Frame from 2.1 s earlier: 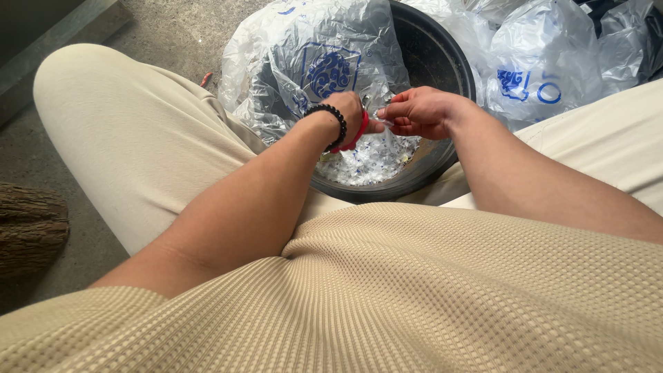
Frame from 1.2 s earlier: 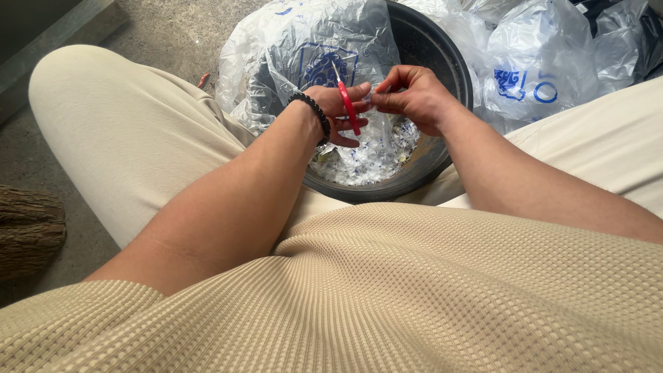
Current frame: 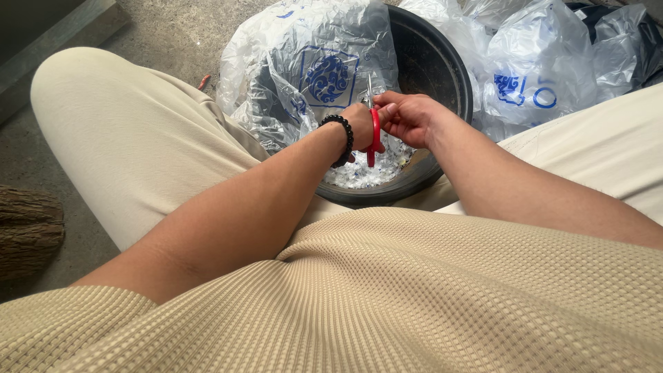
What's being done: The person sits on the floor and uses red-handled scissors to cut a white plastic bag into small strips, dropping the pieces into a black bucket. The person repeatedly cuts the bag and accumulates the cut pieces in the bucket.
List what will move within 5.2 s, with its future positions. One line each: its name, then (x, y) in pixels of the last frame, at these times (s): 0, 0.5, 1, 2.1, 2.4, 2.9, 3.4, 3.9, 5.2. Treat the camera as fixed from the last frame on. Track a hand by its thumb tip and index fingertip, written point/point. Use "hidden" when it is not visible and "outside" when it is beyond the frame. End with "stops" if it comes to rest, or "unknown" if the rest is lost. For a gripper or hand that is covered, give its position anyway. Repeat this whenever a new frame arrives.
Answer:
red-handled scissors: (374, 118) (375, 124) (371, 121) (360, 127) (347, 88) (344, 87) (373, 117) (374, 120) (375, 124)
left hand: (398, 104)/(380, 133) (395, 110)/(368, 142) (394, 109)/(367, 144) (380, 144)/(357, 133) (366, 98)/(352, 92) (364, 74)/(349, 93) (397, 106)/(375, 137) (399, 113)/(372, 139) (402, 119)/(370, 146)
right hand: (380, 96)/(379, 103) (379, 97)/(379, 102) (377, 106)/(379, 103) (382, 111)/(388, 106) (377, 93)/(374, 96) (374, 106)/(376, 111) (382, 97)/(383, 102) (379, 100)/(383, 104) (379, 104)/(379, 112)

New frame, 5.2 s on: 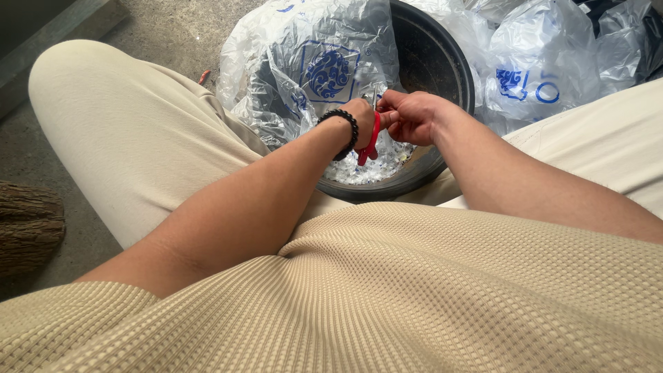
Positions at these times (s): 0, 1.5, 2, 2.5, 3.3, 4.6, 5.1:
red-handled scissors: (374, 120) (352, 95) (363, 104) (369, 119) (366, 125) (356, 116) (346, 88)
small folded plastic strip: (378, 97) (369, 111) (388, 90) (384, 91) (381, 98) hidden hidden
left hand: (401, 115)/(370, 143) (371, 109)/(358, 101) (390, 91)/(369, 120) (394, 127)/(364, 138) (394, 126)/(365, 139) (380, 142)/(331, 110) (362, 119)/(334, 69)
right hand: (378, 100)/(378, 108) (373, 116)/(381, 108) (384, 90)/(388, 97) (385, 91)/(386, 99) (384, 98)/(395, 97) (371, 128)/(393, 92) (367, 135)/(378, 98)

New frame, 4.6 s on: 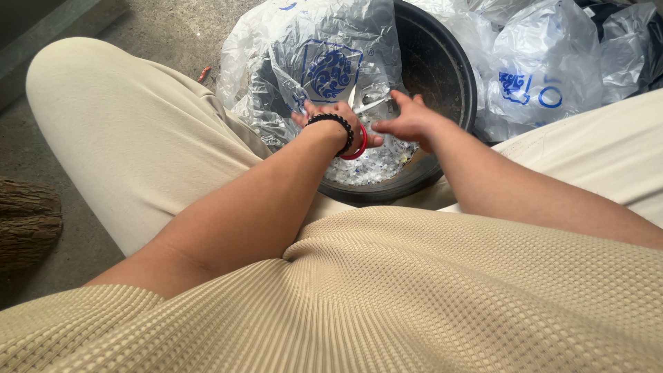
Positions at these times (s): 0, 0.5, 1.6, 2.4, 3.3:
red-handled scissors: (358, 116) (349, 88) (363, 109) (355, 132) (350, 126)
left hand: (382, 142)/(333, 109) (364, 119)/(337, 68) (387, 109)/(357, 124) (379, 142)/(333, 142) (385, 126)/(350, 141)
right hand: (373, 128)/(396, 92) (369, 135)/(381, 98) (404, 106)/(409, 91) (396, 134)/(393, 128) (390, 152)/(387, 148)

